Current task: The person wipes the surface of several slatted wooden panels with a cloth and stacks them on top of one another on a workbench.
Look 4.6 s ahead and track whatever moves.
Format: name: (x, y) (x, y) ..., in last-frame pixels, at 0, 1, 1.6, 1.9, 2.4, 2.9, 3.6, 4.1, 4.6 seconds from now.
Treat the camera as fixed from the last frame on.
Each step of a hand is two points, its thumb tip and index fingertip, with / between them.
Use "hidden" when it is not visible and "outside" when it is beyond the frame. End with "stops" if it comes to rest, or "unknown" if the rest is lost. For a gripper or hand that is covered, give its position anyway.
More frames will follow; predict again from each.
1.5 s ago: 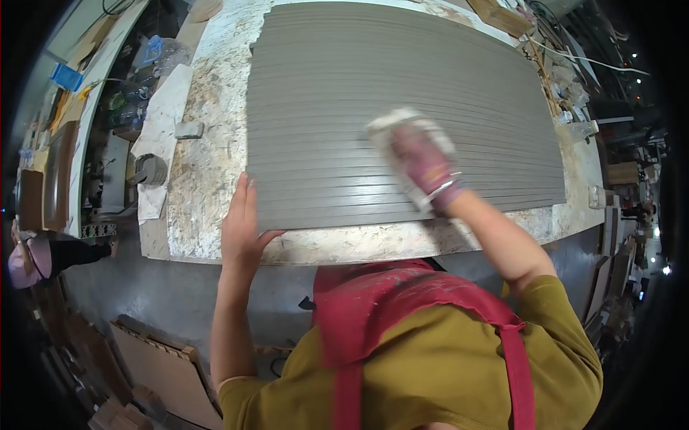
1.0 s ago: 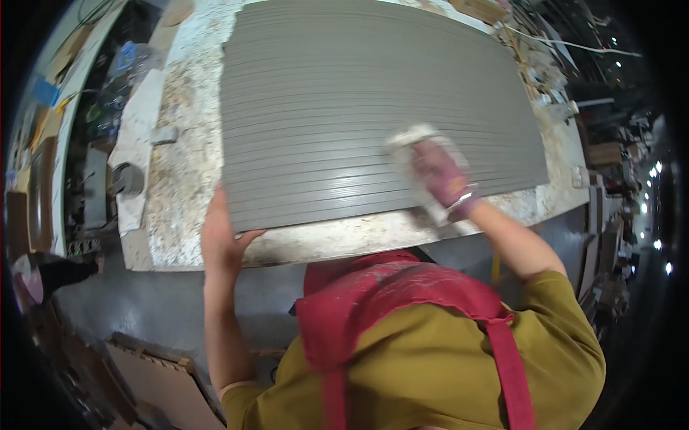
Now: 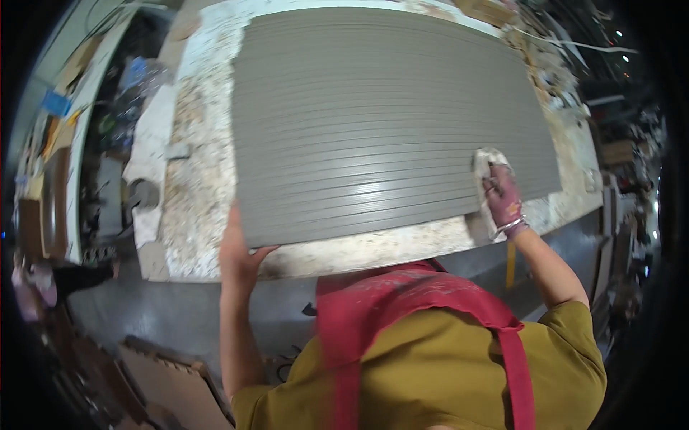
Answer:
stained white cloth: (489, 181) (287, 181) (244, 181) (313, 210) (429, 183) (339, 211) (377, 205) (338, 206) (272, 193)
left hand: (274, 246)/(241, 200) (284, 245)/(247, 209) (286, 248)/(247, 212) (278, 241)/(249, 210) (279, 242)/(243, 206) (277, 240)/(241, 206) (247, 229)/(236, 210) (241, 230)/(241, 207) (269, 236)/(242, 206)
right hand: (482, 185)/(479, 168) (294, 205)/(276, 202) (250, 207)/(242, 200) (315, 250)/(298, 244) (428, 207)/(425, 198) (342, 243)/(331, 230) (381, 239)/(372, 229) (338, 239)/(332, 231) (273, 217)/(267, 211)

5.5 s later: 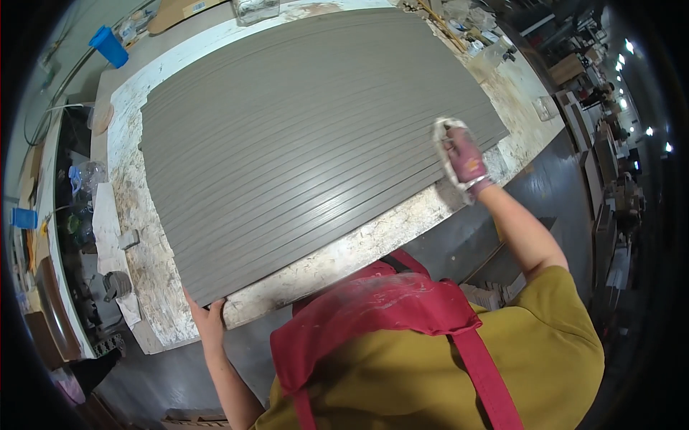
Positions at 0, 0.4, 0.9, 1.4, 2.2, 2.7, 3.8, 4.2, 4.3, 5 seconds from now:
stained white cloth: (450, 145) (393, 181) (235, 216) (380, 116) (378, 96) (406, 108) (401, 67) (215, 151) (304, 89) (437, 61)
left hand: (220, 302)/(186, 279) (219, 302)/(190, 280) (212, 290)/(190, 274) (180, 267)/(173, 255) (160, 228)/(149, 210) (209, 195)/(194, 170) (155, 174)/(152, 174) (150, 185)/(140, 180) (149, 186)/(138, 182) (229, 152)/(215, 134)
right hand: (443, 145)/(444, 140) (402, 190)/(394, 177) (239, 246)/(234, 240) (379, 129)/(375, 119) (371, 119)/(371, 106) (408, 129)/(403, 110) (374, 85)/(380, 63) (211, 189)/(195, 165) (293, 116)/(286, 100) (414, 62)/(414, 60)

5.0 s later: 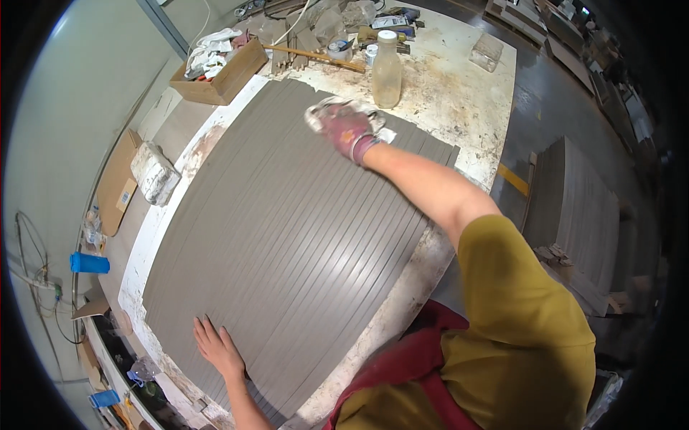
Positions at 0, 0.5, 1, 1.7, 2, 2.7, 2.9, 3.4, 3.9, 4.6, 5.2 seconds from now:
stained white cloth: (339, 116) (395, 115) (424, 91) (394, 143) (392, 143) (336, 134) (241, 234) (244, 147) (381, 134) (385, 121) (388, 109)
bundle of gray wooden slats: hidden hidden hidden (201, 199) (201, 197) (202, 201) (202, 200) (198, 208) (190, 219) (185, 226) (201, 203)
left hand: (222, 331)/(205, 321) (325, 351)/(293, 325) (334, 342)/(308, 318) (182, 210)/(175, 215) (185, 207)/(183, 217) (184, 212)/(181, 219) (186, 217)/(180, 215) (193, 213)/(184, 213) (193, 207)/(185, 208) (206, 201)/(186, 202) (209, 214)/(186, 204)
right hand: (317, 140)/(317, 132) (361, 145)/(368, 146) (415, 103)/(411, 98) (411, 185)/(394, 164) (413, 185)/(395, 164) (356, 166)/(344, 153) (265, 271)/(248, 263) (270, 187)/(251, 167) (413, 145)/(399, 132) (294, 170)/(278, 151) (247, 187)/(232, 167)

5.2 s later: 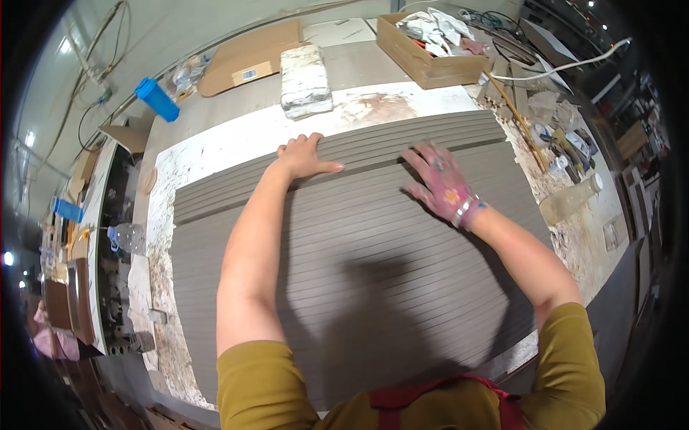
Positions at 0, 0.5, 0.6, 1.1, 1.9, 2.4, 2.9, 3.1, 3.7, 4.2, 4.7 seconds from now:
bundle of gray wooden slats: (339, 154) (348, 149) (348, 148) (350, 146) (328, 148) (317, 227) (317, 246) (335, 248) (319, 118) (329, 128) (325, 122)
left hand: (342, 174)/(319, 139) (335, 164)/(317, 138) (333, 162)/(315, 138) (319, 167)/(311, 136) (272, 179)/(285, 133) (299, 249)/(307, 227) (327, 280)/(318, 229) (324, 283)/(309, 232) (300, 147)/(291, 105) (307, 142)/(293, 113) (334, 175)/(315, 137)
right hand: (408, 189)/(408, 158) (388, 196)/(391, 162) (387, 197)/(391, 162) (381, 193)/(388, 163) (406, 113)/(400, 90) (343, 215)/(350, 203) (379, 260)/(355, 207) (392, 269)/(362, 214) (364, 135)/(338, 94) (377, 136)/(372, 106) (411, 180)/(409, 144)

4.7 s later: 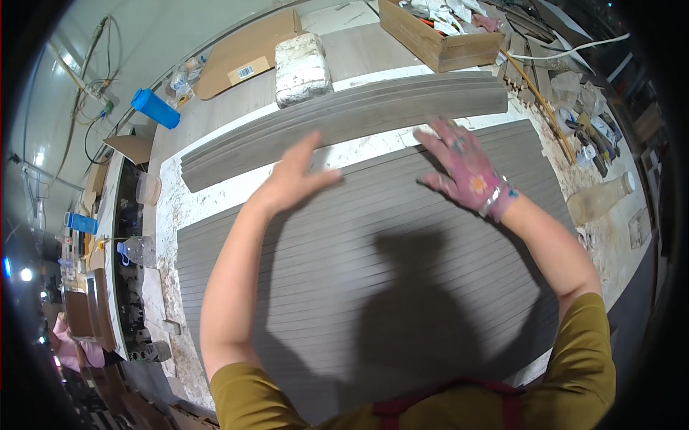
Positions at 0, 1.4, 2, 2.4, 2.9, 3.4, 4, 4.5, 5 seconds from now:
bundle of gray wooden slats: (355, 175) (302, 236) (346, 263) (326, 154) (337, 149) (334, 137) stops
bundle of gray wooden slats: hidden hidden (300, 249) (300, 249) (300, 249) (376, 213) (387, 194) (350, 200) (336, 208)
left hand: (332, 179)/(309, 137) (315, 238)/(321, 217) (328, 315)/(296, 273) (299, 187)/(280, 141) (301, 181)/(278, 139) (334, 253)/(321, 199) (313, 245)/(308, 198) (302, 236)/(313, 187) (318, 232)/(304, 173)
right hand: (420, 179)/(416, 137) (311, 206)/(321, 189) (392, 277)/(361, 235) (363, 167)/(346, 121) (385, 156)/(372, 121) (417, 257)/(408, 208) (412, 288)/(404, 244) (342, 172)/(342, 174) (360, 223)/(345, 177)

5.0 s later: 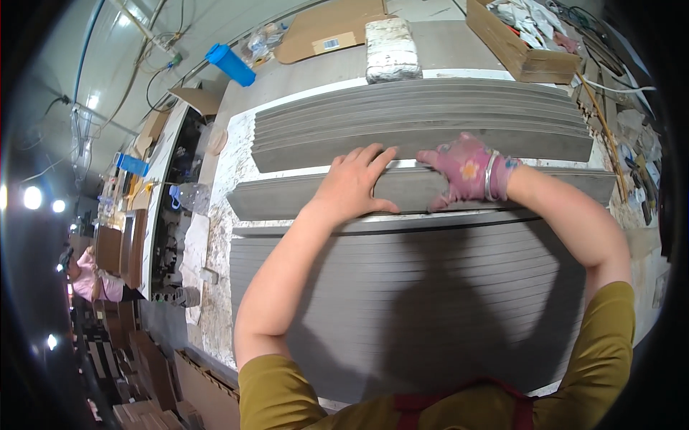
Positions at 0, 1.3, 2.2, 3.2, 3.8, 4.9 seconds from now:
bundle of gray wooden slats: (409, 191) (416, 149) stops
bundle of gray wooden slats: (409, 234) (429, 203) (408, 215) (419, 182) stops
bundle of gray wooden slats: hidden (412, 262) (412, 262) (412, 262) (439, 256) (410, 263)
left hand: (392, 209)/(392, 149) (396, 237)/(388, 198) (387, 247)/(399, 209) (388, 221)/(374, 174) (372, 294)/(362, 258) (373, 306)/(381, 272)
right hand: (435, 208)/(428, 163) (495, 235)/(505, 195) (431, 208)/(430, 192) (478, 226)/(475, 185) (478, 278)/(495, 248) (452, 254)/(465, 248)

